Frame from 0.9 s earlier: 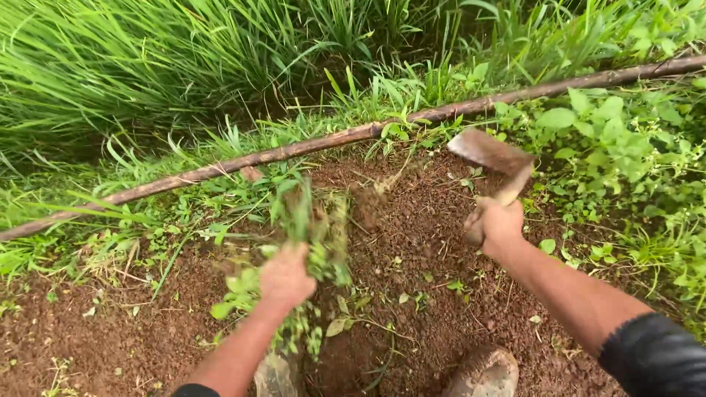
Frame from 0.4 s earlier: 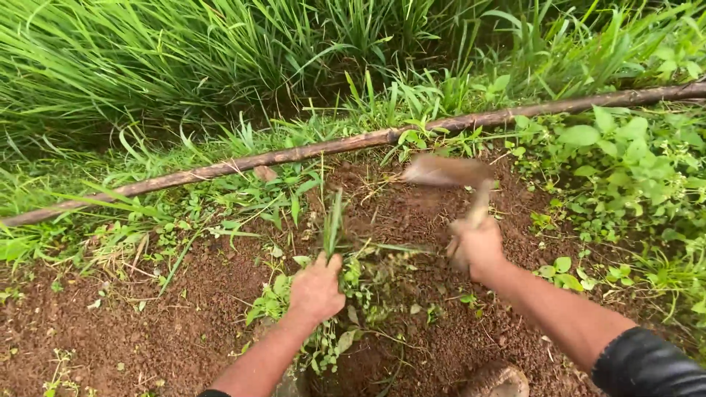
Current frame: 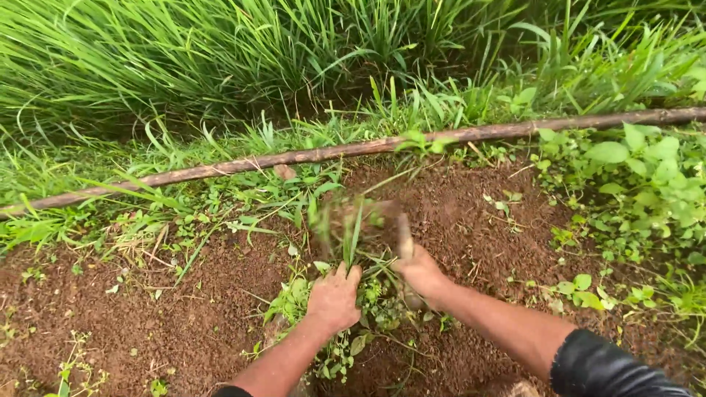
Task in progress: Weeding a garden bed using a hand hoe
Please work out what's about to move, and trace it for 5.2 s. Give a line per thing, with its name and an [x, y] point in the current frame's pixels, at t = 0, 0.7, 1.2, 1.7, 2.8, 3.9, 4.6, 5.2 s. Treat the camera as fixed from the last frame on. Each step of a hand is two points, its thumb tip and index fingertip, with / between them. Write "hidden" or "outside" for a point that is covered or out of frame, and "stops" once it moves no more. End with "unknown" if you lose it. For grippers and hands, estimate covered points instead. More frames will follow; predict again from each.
hand hoe with wooden handle: [399, 229] [354, 203] [497, 264] [683, 277] [532, 336] [536, 268] [605, 348] [579, 316]
bunch of pulled green weeds: [336, 298] [326, 307] [436, 329] [451, 317] [423, 328] [414, 328] [417, 300] [420, 295]
left hand: [352, 311]/[356, 269] [335, 322]/[355, 275] [450, 354]/[481, 314] [449, 341]/[491, 314] [422, 337]/[455, 343] [411, 366]/[437, 366] [455, 299]/[449, 266] [445, 284]/[443, 244]
right hand: [393, 265]/[398, 254] [347, 227]/[349, 223] [517, 313]/[519, 303] [636, 299]/[653, 299] [516, 386]/[521, 360] [545, 315]/[543, 305] outside/[595, 391] [559, 348]/[555, 333]

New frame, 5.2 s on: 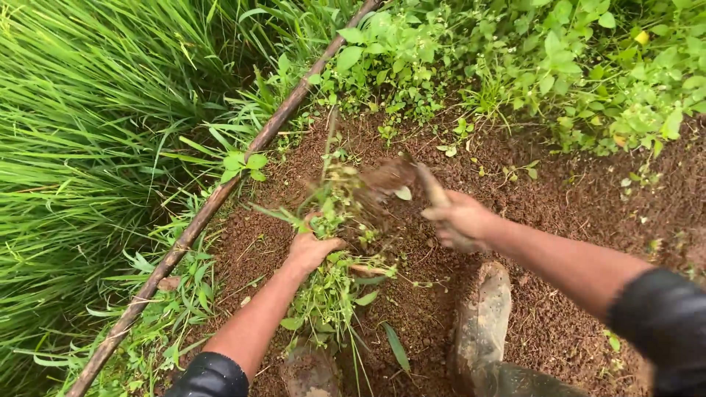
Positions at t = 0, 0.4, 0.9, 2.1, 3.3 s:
hand hoe with wooden handle: [421, 183] [441, 126] [348, 232] [364, 138] [430, 168]
bunch of pulled green weeds: [333, 270] [319, 274] [340, 302] [324, 249] [378, 251]
left hand: [339, 246]/[319, 219] [321, 229]/[299, 243] [326, 265]/[302, 281] [310, 224]/[279, 240] [379, 220]/[333, 214]
right hand: [425, 217]/[424, 208] [424, 159]/[435, 152] [364, 260]/[373, 234] [357, 171]/[365, 171] [415, 206]/[427, 208]

